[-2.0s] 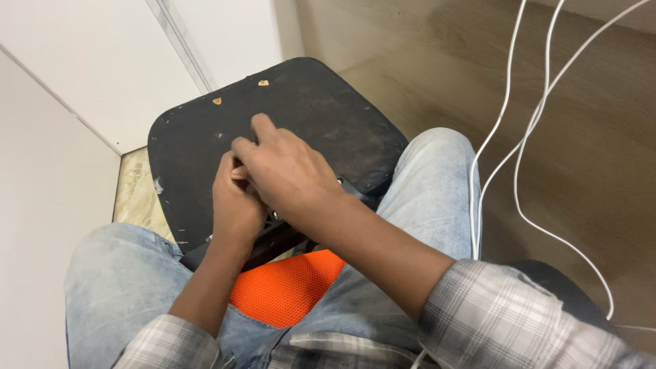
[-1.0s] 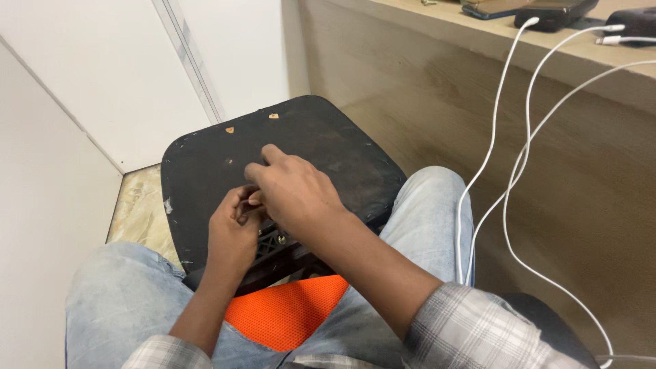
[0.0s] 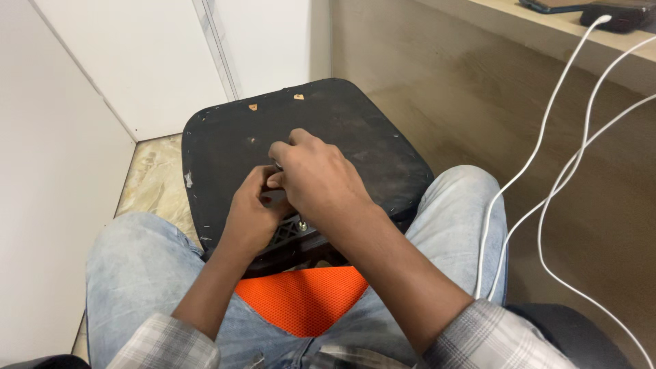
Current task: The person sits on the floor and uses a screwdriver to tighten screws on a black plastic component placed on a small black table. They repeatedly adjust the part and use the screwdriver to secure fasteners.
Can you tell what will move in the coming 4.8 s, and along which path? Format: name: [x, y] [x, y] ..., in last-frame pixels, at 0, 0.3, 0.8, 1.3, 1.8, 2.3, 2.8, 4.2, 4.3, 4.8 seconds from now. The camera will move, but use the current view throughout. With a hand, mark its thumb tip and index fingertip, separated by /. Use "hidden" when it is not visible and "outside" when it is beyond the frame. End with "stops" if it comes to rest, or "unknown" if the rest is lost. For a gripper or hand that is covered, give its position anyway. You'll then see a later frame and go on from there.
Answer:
dark-handled screwdriver: [275, 181] [275, 187] [282, 189] [296, 188] [291, 192] [294, 194] [290, 193] [284, 192] [284, 192] [280, 197]
left hand: [290, 199]/[283, 176] [291, 199]/[285, 177] [300, 200]/[295, 178] [310, 201]/[305, 177] [302, 194]/[299, 175] [300, 198]/[299, 176] [306, 200]/[302, 181] [297, 203]/[292, 177] [302, 206]/[293, 178] [300, 200]/[283, 174]
right hand: [277, 181]/[284, 167] [285, 189]/[273, 169] [292, 193]/[286, 177] [304, 180]/[297, 164] [306, 190]/[284, 160] [314, 201]/[299, 179] [310, 202]/[293, 179] [306, 201]/[291, 178] [305, 198]/[287, 164] [290, 194]/[282, 176]

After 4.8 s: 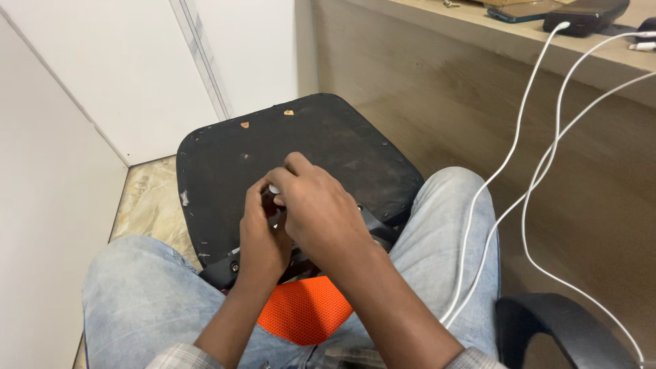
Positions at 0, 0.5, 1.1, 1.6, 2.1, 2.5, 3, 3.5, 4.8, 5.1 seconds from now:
dark-handled screwdriver: [274, 204] [278, 203] [272, 206] [270, 211] [271, 216] [272, 220] [273, 215] [272, 218] [271, 219] [279, 216]
left hand: [294, 207]/[276, 182] [295, 211]/[272, 182] [287, 212]/[275, 188] [286, 211]/[278, 194] [302, 213]/[275, 194] [291, 215]/[285, 201] [291, 219]/[279, 194] [290, 216]/[276, 198] [288, 219]/[279, 196] [291, 216]/[289, 193]
right hand: [282, 201]/[275, 184] [295, 205]/[281, 182] [291, 208]/[276, 188] [286, 206]/[280, 193] [274, 210]/[269, 198] [272, 211]/[286, 199] [290, 205]/[285, 190] [289, 214]/[278, 197] [290, 217]/[280, 202] [284, 201]/[293, 193]

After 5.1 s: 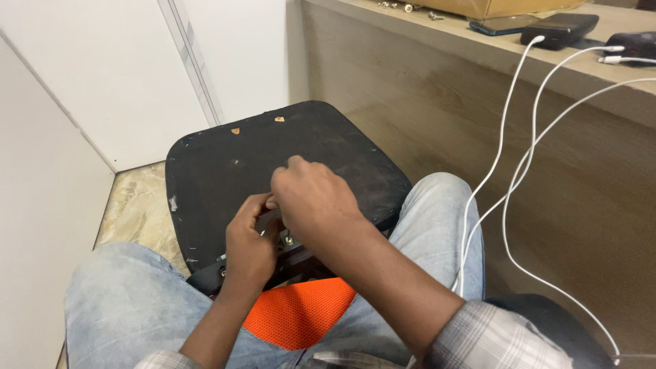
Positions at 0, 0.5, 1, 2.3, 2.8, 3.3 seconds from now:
dark-handled screwdriver: [276, 217] [275, 210] [283, 199] [274, 208] [275, 214] [269, 213]
left hand: [287, 217]/[285, 195] [290, 203]/[285, 189] [292, 211]/[283, 188] [293, 215]/[279, 192] [290, 218]/[281, 194] [288, 214]/[275, 191]
right hand: [281, 202]/[290, 194] [291, 213]/[273, 194] [290, 204]/[282, 175] [296, 210]/[287, 197] [277, 200]/[295, 197] [294, 224]/[272, 197]

